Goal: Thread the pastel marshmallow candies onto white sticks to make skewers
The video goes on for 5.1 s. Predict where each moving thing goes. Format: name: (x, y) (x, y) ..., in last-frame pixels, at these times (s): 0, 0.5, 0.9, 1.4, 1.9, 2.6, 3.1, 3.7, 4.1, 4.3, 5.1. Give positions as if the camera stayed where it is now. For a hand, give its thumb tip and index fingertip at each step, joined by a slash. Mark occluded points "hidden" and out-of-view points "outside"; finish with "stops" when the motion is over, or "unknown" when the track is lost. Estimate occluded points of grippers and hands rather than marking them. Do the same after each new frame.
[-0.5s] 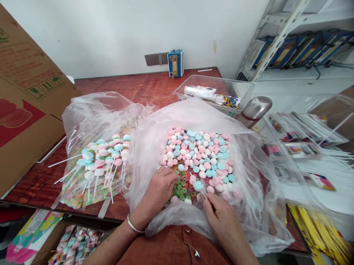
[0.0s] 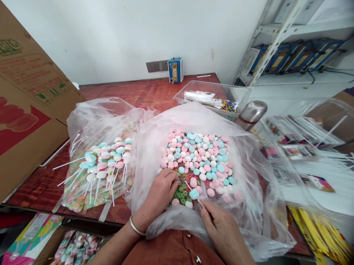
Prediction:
white stick skewer with pastel candies: (194, 194) (191, 195) (192, 195) (201, 189) (198, 193) (200, 190) (214, 186) (214, 185) (213, 183) (219, 182) (213, 175)
white and pink marshmallow: hidden hidden hidden hidden hidden hidden hidden hidden hidden (198, 165) (208, 185)
left hand: (178, 180)/(180, 183) (183, 179)/(181, 182) (185, 180)/(182, 183) (184, 182)/(187, 184) (185, 180)/(185, 180) (195, 186)/(199, 186) (189, 165)/(195, 164) (190, 166)/(196, 168) (192, 165)/(197, 165) (197, 168)/(198, 167) (209, 185)/(205, 184)
right hand: (201, 205)/(200, 216) (199, 206)/(197, 217) (199, 205)/(198, 218) (206, 199)/(205, 211) (205, 205)/(202, 216) (205, 201)/(195, 199) (215, 193)/(213, 203) (215, 191)/(214, 201) (213, 191)/(211, 199) (217, 188)/(213, 192) (213, 184)/(209, 186)

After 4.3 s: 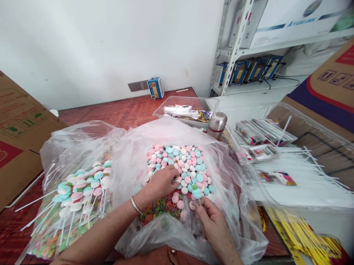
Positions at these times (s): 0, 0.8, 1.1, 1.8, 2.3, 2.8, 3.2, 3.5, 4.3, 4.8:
white stick skewer with pastel candies: (197, 194) (190, 188) (189, 188) (185, 201) (185, 202) (183, 202) (183, 201) (191, 192) (189, 204) (184, 200)
white and pink marshmallow: (178, 179) (183, 200) (183, 198) (171, 180) (171, 180) (174, 182) (178, 187) (187, 183) (182, 197) (178, 193)
left hand: (177, 182)/(179, 181) (183, 201)/(181, 199) (183, 202)/(180, 193) (174, 181)/(172, 175) (172, 182)/(171, 176) (176, 186)/(176, 180) (178, 190)/(180, 186) (168, 189)/(173, 180) (170, 186)/(173, 187) (168, 189)/(174, 186)
right hand: (194, 201)/(193, 206) (189, 198)/(187, 200) (184, 204)/(185, 200) (189, 216)/(185, 220) (189, 216)/(185, 223) (187, 214)/(184, 223) (186, 214)/(184, 223) (190, 202)/(190, 212) (194, 213)/(193, 216) (192, 210)/(189, 214)

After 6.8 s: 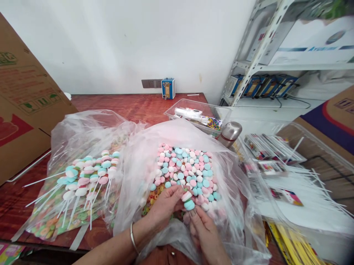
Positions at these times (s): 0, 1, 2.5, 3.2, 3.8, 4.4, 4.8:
white stick skewer with pastel candies: (189, 203) (198, 201) (202, 192) (199, 204) (195, 195) (189, 194) (184, 197)
white and pink marshmallow: (186, 197) (196, 192) (199, 182) (195, 195) (193, 185) (187, 188) hidden
blue and white marshmallow: hidden hidden (186, 178) (186, 176) (186, 175) (181, 174) (178, 173)
left hand: (184, 186)/(190, 189) (178, 164)/(181, 158) (192, 183)/(188, 176) (191, 182)/(188, 174) (190, 180)/(188, 175) (184, 171)/(189, 180) (175, 170)/(181, 177)
right hand: (191, 208)/(183, 213) (201, 208)/(198, 220) (205, 203)/(200, 210) (203, 215)/(197, 223) (198, 203)/(191, 210) (189, 206)/(186, 199) unknown

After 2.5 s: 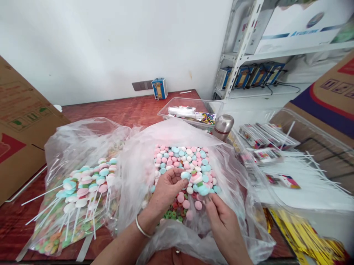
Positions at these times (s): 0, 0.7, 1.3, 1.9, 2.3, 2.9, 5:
white stick skewer with pastel candies: (201, 188) (200, 199) (195, 191) (189, 190) (183, 194) (158, 191) hidden
white and pink marshmallow: (197, 178) (195, 191) (191, 182) (186, 185) hidden hidden hidden
blue and white marshmallow: (185, 175) (185, 174) (185, 173) (179, 173) (176, 172) (152, 167) hidden
left hand: (190, 180)/(186, 173) (188, 179)/(185, 171) (188, 177)/(186, 173) (180, 169)/(186, 177) (171, 170)/(178, 175) (133, 177)/(141, 171) (212, 227)/(216, 230)
right hand: (204, 198)/(201, 205) (203, 210)/(199, 219) (197, 199)/(192, 206) (190, 203)/(187, 196) unknown

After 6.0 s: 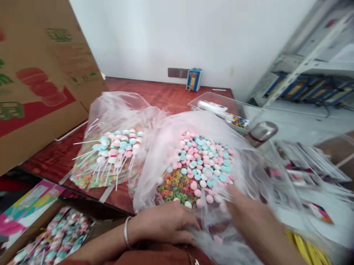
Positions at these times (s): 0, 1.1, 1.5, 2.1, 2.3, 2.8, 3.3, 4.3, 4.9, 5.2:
white stick: hidden (191, 194) (191, 193) (203, 200) (204, 198) (204, 192) (205, 193) (208, 182) (202, 185) (204, 185)
left hand: (199, 247)/(203, 238) (175, 181)/(179, 179) (187, 185)/(184, 187) (183, 172)/(185, 171) (184, 172)/(184, 172) (187, 169)/(191, 170) (186, 175)/(190, 173) (200, 175)/(200, 166) stops
right hand: (211, 195)/(209, 193) (199, 202)/(192, 204) (197, 203)/(191, 199) (206, 205)/(199, 206) (207, 204)/(201, 206) (210, 202)/(203, 202) (210, 201)/(203, 202) (208, 184)/(203, 180) (204, 196)/(193, 199) (205, 191)/(200, 205)

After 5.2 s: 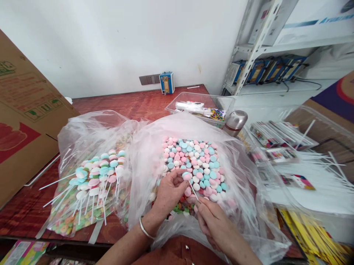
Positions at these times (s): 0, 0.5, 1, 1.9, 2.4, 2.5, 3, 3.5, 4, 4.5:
white stick: (194, 192) (194, 192) (199, 198) (189, 198) (189, 197) (189, 197) (187, 201) (196, 197) (189, 201) (190, 201)
pink and blue marshmallow: (187, 176) (190, 180) (193, 190) (185, 192) (184, 191) (184, 192) (182, 195) (191, 190) (184, 194) (185, 195)
left hand: (189, 181)/(189, 171) (191, 186)/(194, 178) (160, 182)/(165, 179) (173, 186)/(176, 184) (175, 186)/(175, 185) (175, 186)/(174, 185) (176, 194)/(176, 193) (169, 185)/(173, 183) (174, 185)/(175, 184) (177, 184)/(174, 186)
right hand: (196, 198)/(195, 214) (193, 195)/(193, 209) (201, 200)/(196, 202) (194, 203)/(193, 206) (193, 202)/(192, 206) (194, 202)/(192, 206) (192, 206)/(189, 210) (198, 201)/(199, 213) (193, 205)/(190, 214) (193, 204)/(194, 219)

